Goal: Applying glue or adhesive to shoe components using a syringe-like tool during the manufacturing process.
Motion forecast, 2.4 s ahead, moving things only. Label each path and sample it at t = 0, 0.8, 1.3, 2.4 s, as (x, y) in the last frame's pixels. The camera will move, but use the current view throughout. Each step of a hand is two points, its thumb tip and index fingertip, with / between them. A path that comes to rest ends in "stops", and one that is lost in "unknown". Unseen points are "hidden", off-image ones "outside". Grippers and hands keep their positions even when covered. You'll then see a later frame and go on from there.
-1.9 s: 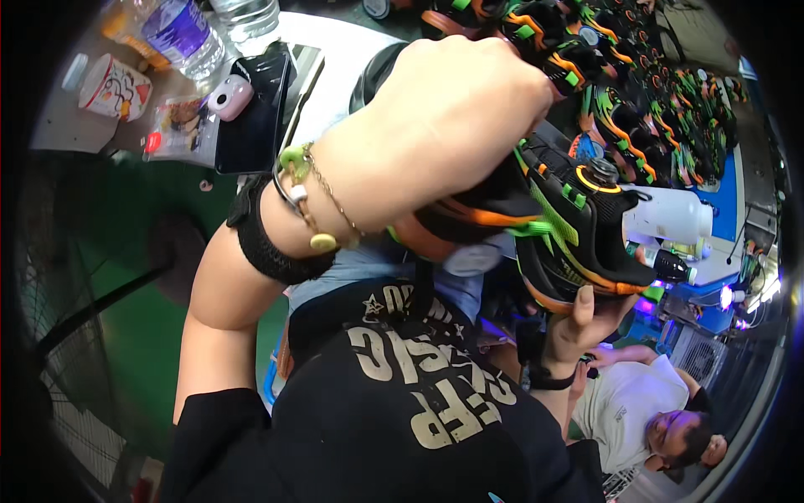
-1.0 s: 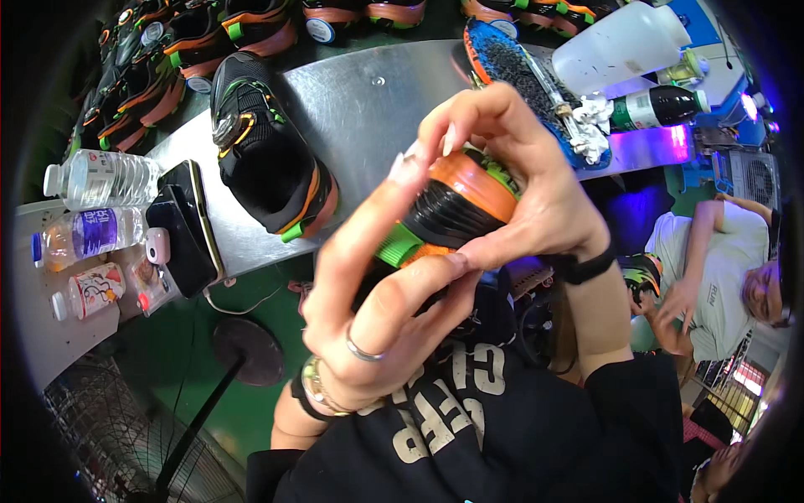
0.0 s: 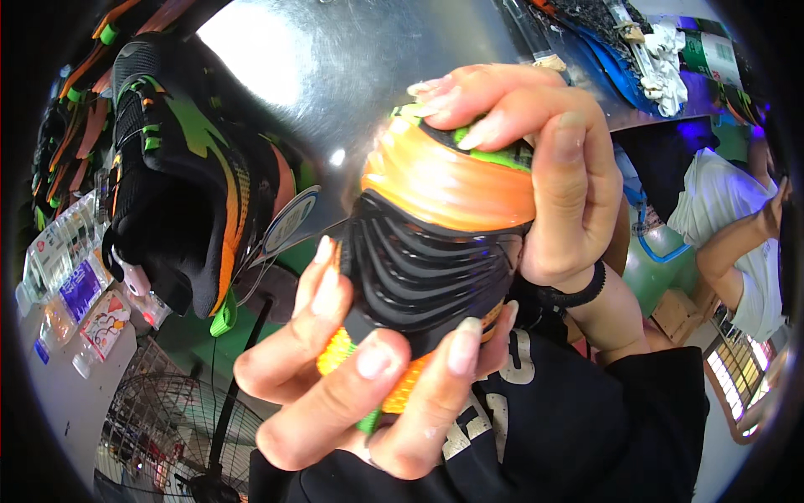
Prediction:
black, green and orange sneaker: (433, 239) (479, 199) (481, 207) (480, 220)
clear syringe with yellow needle: (624, 28) (624, 28) (624, 28) (696, 88)
left hand: (498, 316)/(447, 314) (541, 258)/(588, 272) (516, 274)/(570, 277) (574, 265)/(608, 259)
right hand: (588, 137)/(479, 138) (584, 125)/(526, 105) (598, 82)/(582, 28) unknown

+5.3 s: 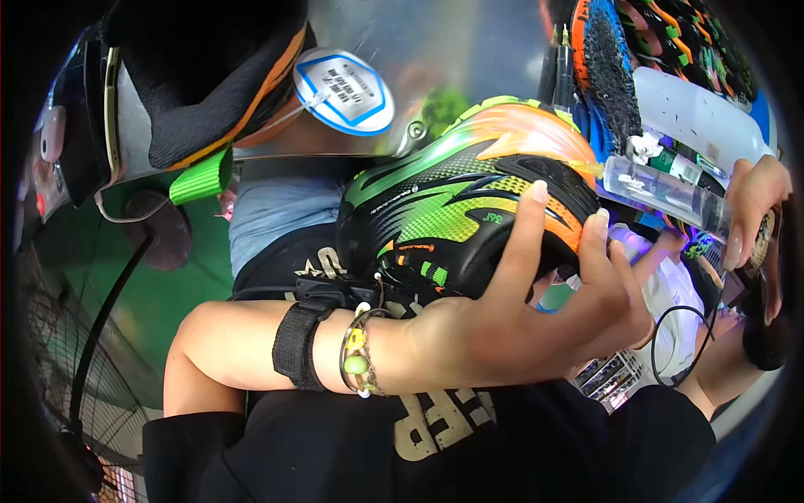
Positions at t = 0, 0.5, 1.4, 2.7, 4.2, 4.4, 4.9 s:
black, green and orange sneaker: (471, 207) (575, 229) (489, 223) (455, 211) (630, 393) (586, 398) (607, 241)
clear syringe with yellow needle: (672, 201) (613, 250) (552, 301) (630, 264) (632, 194) (625, 184) (623, 186)
left hand: (597, 280)/(597, 255) (526, 264)/(556, 290) (442, 268)/(484, 291) (422, 250)/(459, 265) (424, 439)/(471, 462) (406, 433)/(445, 475) (431, 384)/(489, 400)
right hand: (191, 225)/(214, 225) (715, 374)/(714, 382) (623, 367)/(610, 395) (664, 341)/(620, 352) (673, 257)/(604, 239) (666, 242)/(597, 233) (668, 243)/(598, 233)

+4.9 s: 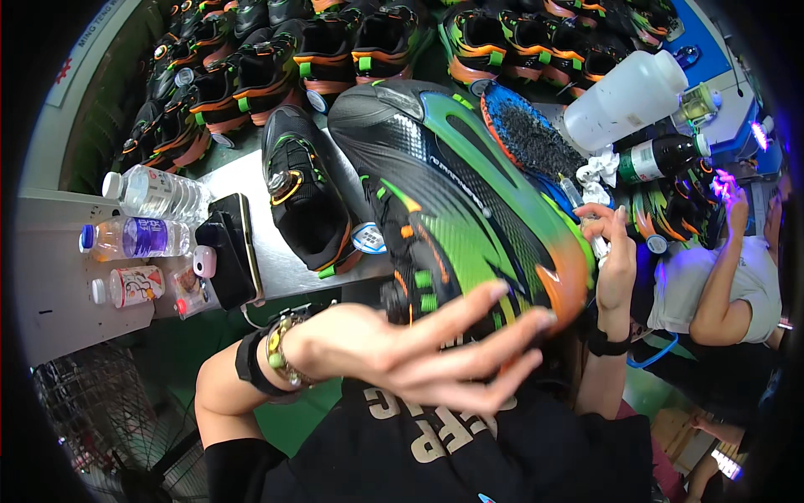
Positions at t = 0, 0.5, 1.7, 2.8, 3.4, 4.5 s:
black, green and orange sneaker: (308, 189) (308, 189) (344, 306) (377, 314) (379, 316) (413, 308)
clear syringe with yellow needle: (578, 205) (578, 209) (580, 212) (592, 215) stops
left hand: (484, 353)/(520, 346) (421, 280)/(482, 271) (361, 333)/(262, 261) (401, 351)/(356, 325) (392, 360)/(351, 357) (453, 350)/(476, 341)
right hand: (626, 212)/(584, 246) (622, 220)/(585, 252) (619, 219)/(586, 249) (637, 207)/(604, 239) (637, 209)/(603, 240) (641, 217)/(598, 248)

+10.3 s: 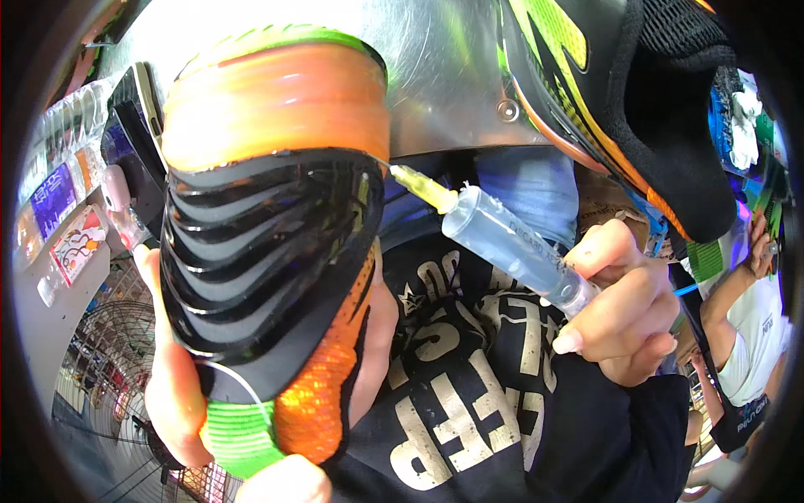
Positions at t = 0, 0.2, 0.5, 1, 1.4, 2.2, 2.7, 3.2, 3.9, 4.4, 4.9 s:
black, green and orange sneaker: (276, 239) (262, 259) (267, 264) (176, 255) (164, 425) (271, 407) (298, 366) (280, 362) hidden (185, 44) (191, 68)
clear syringe with yellow needle: (515, 249) (507, 257) (501, 257) (658, 285) hidden (771, 175) hidden hidden hidden hidden hidden
left hand: (321, 244)/(198, 369) (321, 258)/(178, 466) (325, 251)/(168, 429) (237, 265)/(61, 358) (242, 461)/(54, 362) (213, 431)/(80, 249) (187, 384)/(113, 223) (94, 352)/(57, 193) (253, 415)/(357, 421) (327, 304)/(446, 290) (340, 224)/(330, 182)
right hand: (675, 356)/(577, 366) (671, 365)/(575, 350) (651, 363)/(563, 349) (669, 444)/(584, 417) (720, 458)/(676, 412) unknown

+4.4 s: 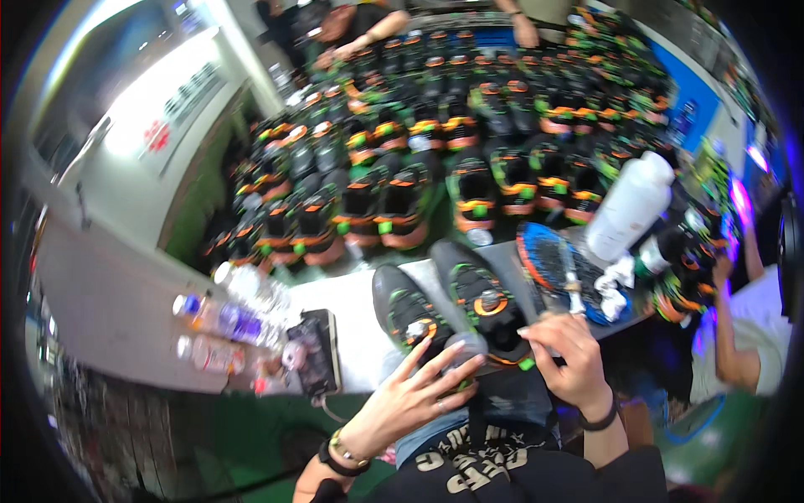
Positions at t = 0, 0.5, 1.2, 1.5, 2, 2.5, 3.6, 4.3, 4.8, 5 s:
left hand: (434, 404)/(470, 387) (439, 388)/(443, 367) (451, 387)/(452, 369) (457, 385)/(456, 366) (459, 382)/(461, 365) (457, 384)/(462, 364) (424, 385)/(429, 362) (420, 379)/(405, 363) (445, 339)/(441, 313) (432, 328)/(434, 318)
right hand: (535, 343)/(528, 335) (474, 358)/(462, 336) (481, 338)/(468, 331) (486, 330)/(474, 325) (494, 323)/(484, 317) (492, 328)/(485, 320) (470, 369)/(469, 358) (457, 358)/(461, 332) (448, 357)/(442, 323) (460, 363)/(452, 335)

